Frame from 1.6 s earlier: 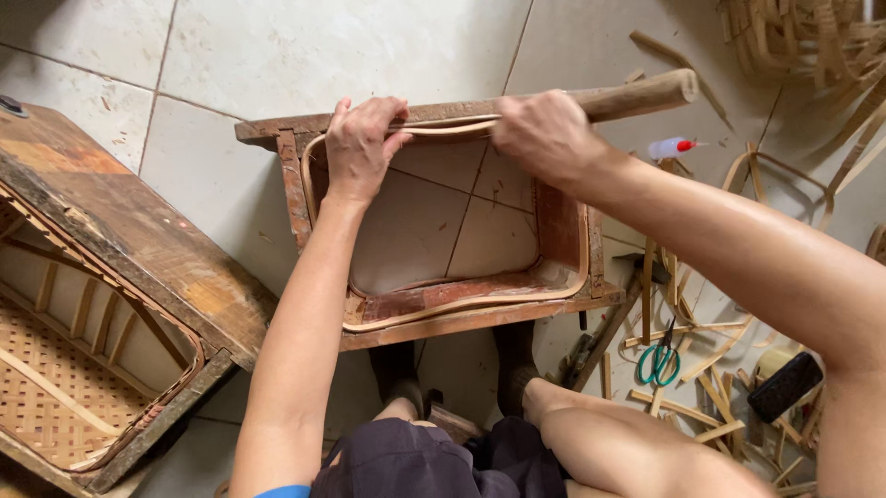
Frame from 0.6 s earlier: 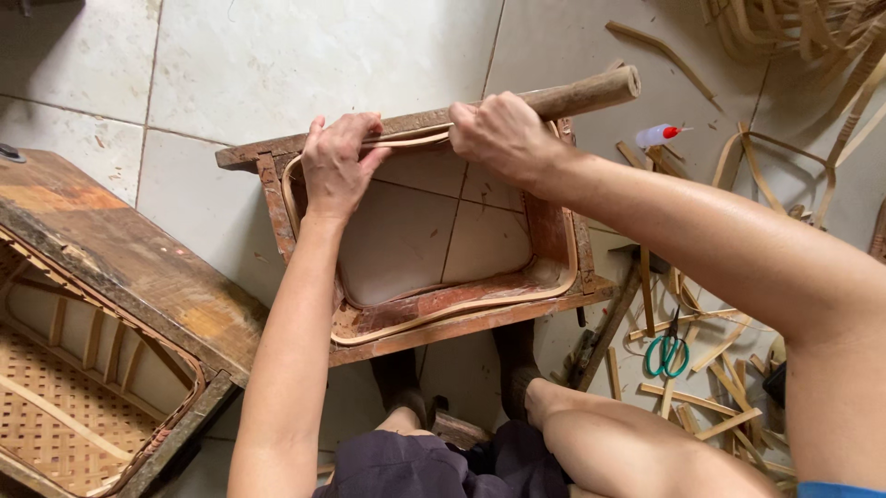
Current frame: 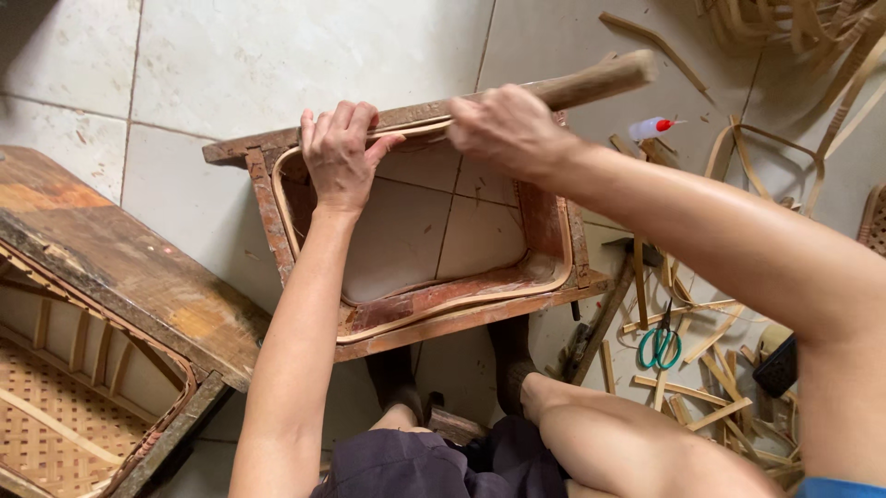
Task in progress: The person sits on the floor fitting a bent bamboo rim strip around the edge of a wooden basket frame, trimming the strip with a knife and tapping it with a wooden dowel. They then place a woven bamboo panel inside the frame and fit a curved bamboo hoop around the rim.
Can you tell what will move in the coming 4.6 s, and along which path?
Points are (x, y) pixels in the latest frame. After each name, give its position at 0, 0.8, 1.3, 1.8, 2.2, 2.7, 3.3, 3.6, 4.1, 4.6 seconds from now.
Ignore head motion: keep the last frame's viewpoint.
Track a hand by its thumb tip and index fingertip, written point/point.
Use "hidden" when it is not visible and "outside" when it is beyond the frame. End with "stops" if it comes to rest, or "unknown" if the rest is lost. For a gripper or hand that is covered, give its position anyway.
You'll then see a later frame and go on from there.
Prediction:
wooden basket frame with bamboo rim: (421, 225) (420, 223) (421, 222) (422, 220) (418, 222) (418, 222) (419, 221) (418, 224) (413, 222) (403, 188)
knife with long wooden handle: (551, 95) (615, 79) (624, 71) (587, 109) (572, 255) (623, 190) (640, 233) (625, 307) (618, 278) (543, 303)
left hand: (405, 136)/(375, 114) (403, 137)/(373, 120) (403, 137)/(373, 120) (401, 139)/(371, 125) (400, 140)/(370, 125) (397, 140)/(366, 116) (400, 142)/(370, 112) (400, 145)/(367, 109) (388, 141)/(342, 114) (358, 94)/(302, 71)
right hand: (481, 112)/(497, 109) (540, 105)/(555, 96) (552, 105)/(563, 95) (518, 115)/(531, 123) (505, 285)/(513, 279) (562, 170)/(564, 156) (587, 225)/(592, 196) (585, 289)/(594, 269) (574, 281)/(580, 269) (503, 293)/(521, 293)

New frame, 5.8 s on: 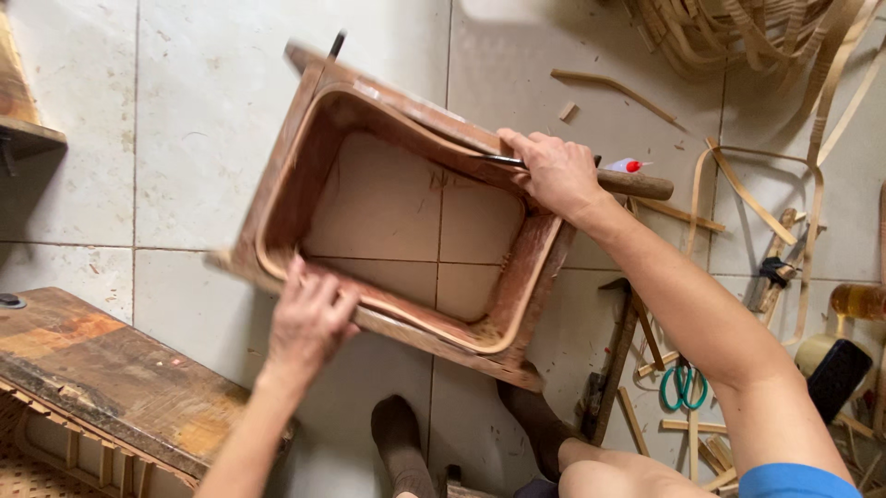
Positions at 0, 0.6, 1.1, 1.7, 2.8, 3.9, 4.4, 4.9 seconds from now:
wooden basket frame with bamboo rim: (413, 219) (422, 271) (415, 276) (414, 268) stops
knife with long wooden handle: (581, 176) (405, 133) (371, 130) (481, 153) (443, 131) (499, 147) (486, 134) (487, 135)
left hand: (351, 313)/(353, 286) (297, 201)/(265, 176) (302, 194)/(273, 172) (305, 194)/(275, 172) (296, 188)/(267, 156) (394, 163)/(387, 140) stops
right hand: (518, 181)/(505, 136) (345, 171)/(351, 160) (335, 148)/(361, 157) (444, 175)/(461, 167) (384, 156)/(404, 158) (447, 181)/(421, 173) (427, 166)/(403, 163) (431, 167)/(420, 161)

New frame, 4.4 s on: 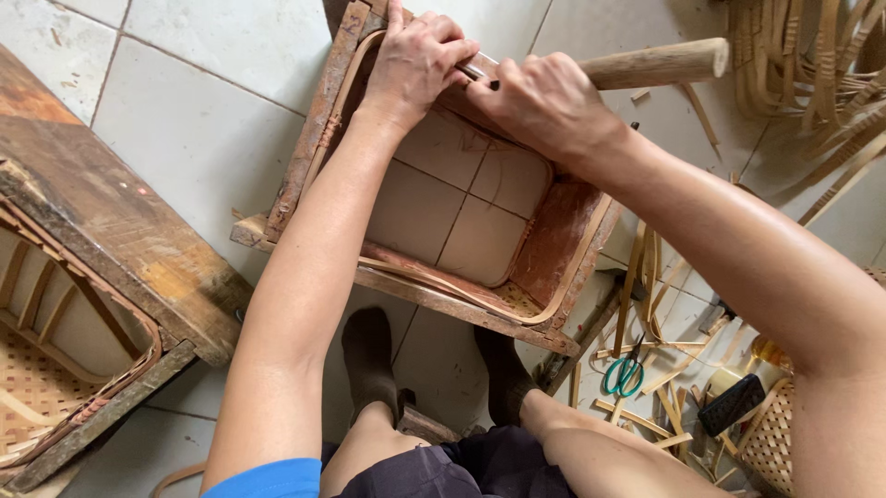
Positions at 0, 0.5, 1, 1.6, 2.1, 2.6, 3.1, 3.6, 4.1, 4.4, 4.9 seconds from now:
knife with long wooden handle: (588, 75) (588, 76) (630, 107) (632, 107) (682, 142) (713, 152) (712, 149) (715, 148) (712, 163) (725, 187) (733, 210)
left hand: (472, 71)/(484, 36) (472, 72)/(485, 40) (470, 70)/(482, 40) (496, 92)/(513, 60) (497, 88)/(516, 60) (497, 89)/(512, 60) (494, 90)/(508, 61) (495, 90)/(508, 61) (496, 91)/(505, 62) (500, 91)/(506, 63) (506, 89)/(511, 66)
right hand: (511, 85)/(487, 70) (514, 87)/(504, 76) (570, 129)/(564, 125) (551, 117)/(535, 103) (608, 150)/(581, 129) (630, 165)/(601, 144) (635, 160)/(614, 146) (631, 159)/(620, 145) (640, 167)/(640, 166) (641, 174)/(641, 176) (636, 201)/(638, 196)

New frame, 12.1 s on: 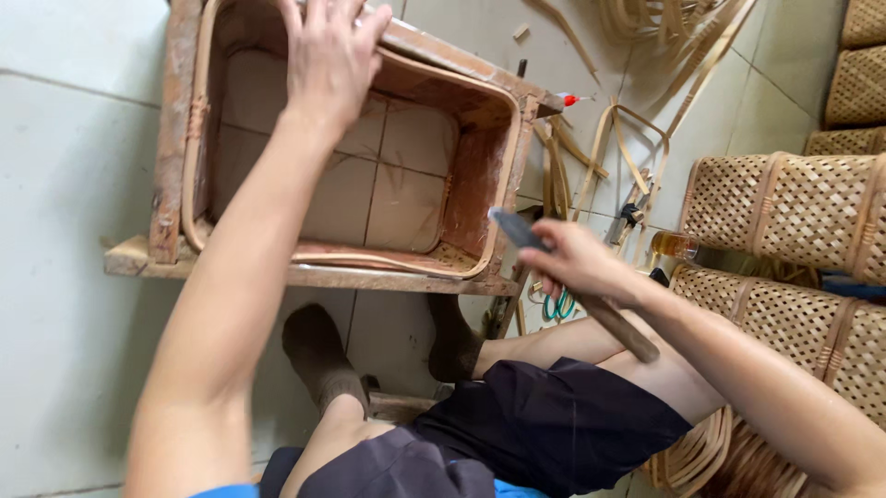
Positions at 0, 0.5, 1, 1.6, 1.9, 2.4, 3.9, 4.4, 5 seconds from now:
wooden basket frame with bamboo rim: (353, 145) (342, 156) (341, 162) (350, 166) stops
knife with long wooden handle: (574, 284) (564, 298) (557, 302) (549, 332) (545, 335) (544, 300) (552, 277) (542, 259) (513, 270)
thin curled bamboo shaving: hidden hidden hidden hidden hidden hidden (316, 157) (142, 107) outside
left hand: (389, 75)/(400, 10) (395, 309)/(393, 263) (401, 305)/(393, 271) (412, 303)/(418, 258) (370, 313)/(355, 245) (382, 312)/(367, 248) (299, 150)/(278, 78) (71, 322)/outside (351, 311)/(354, 276)
right hand: (518, 259)/(517, 247) (500, 268)/(514, 281) (495, 288)/(499, 304) (488, 299)/(489, 314) (486, 305)/(483, 319) (501, 247)/(500, 269) (532, 246)/(522, 248) (520, 235)/(524, 224) (505, 227)/(520, 202)

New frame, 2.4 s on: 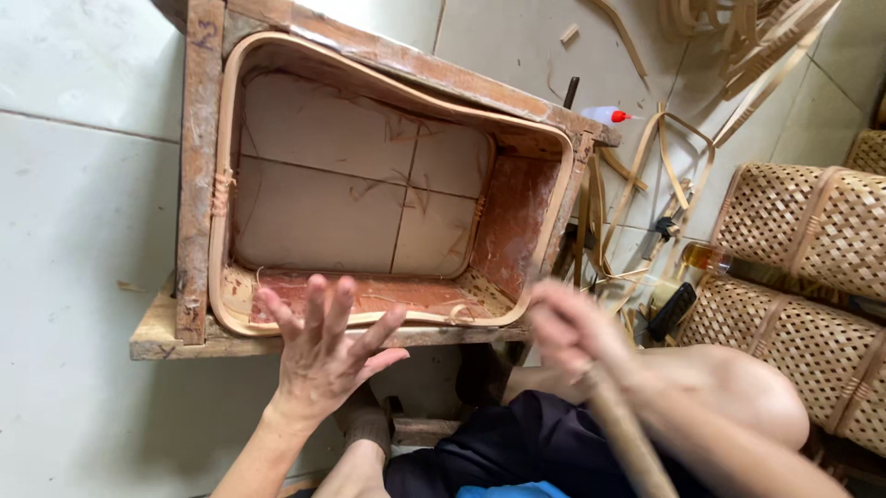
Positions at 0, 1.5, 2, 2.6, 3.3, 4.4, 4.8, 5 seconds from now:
wooden basket frame with bamboo rim: (381, 194) (381, 194) (381, 194) (381, 194) (381, 194) (347, 45) (226, 39) (228, 44)
knife with long wooden handle: (598, 387) (586, 311) (574, 287) (545, 300) stops
thin curled bamboo shaving: hidden (344, 194) (155, 151) outside stops
left hand: (411, 352)/(402, 303) (349, 261)/(323, 174) (97, 400)/outside (381, 356)/(385, 324) (461, 383)/(459, 367) (309, 180)/(281, 177) outside (416, 191)/(336, 98)
right hand: (539, 291)/(537, 316) (561, 265)/(549, 264) (548, 250)/(552, 237) (533, 242)/(550, 216) (384, 192)/(381, 174) outside (430, 184)/(431, 177) outside

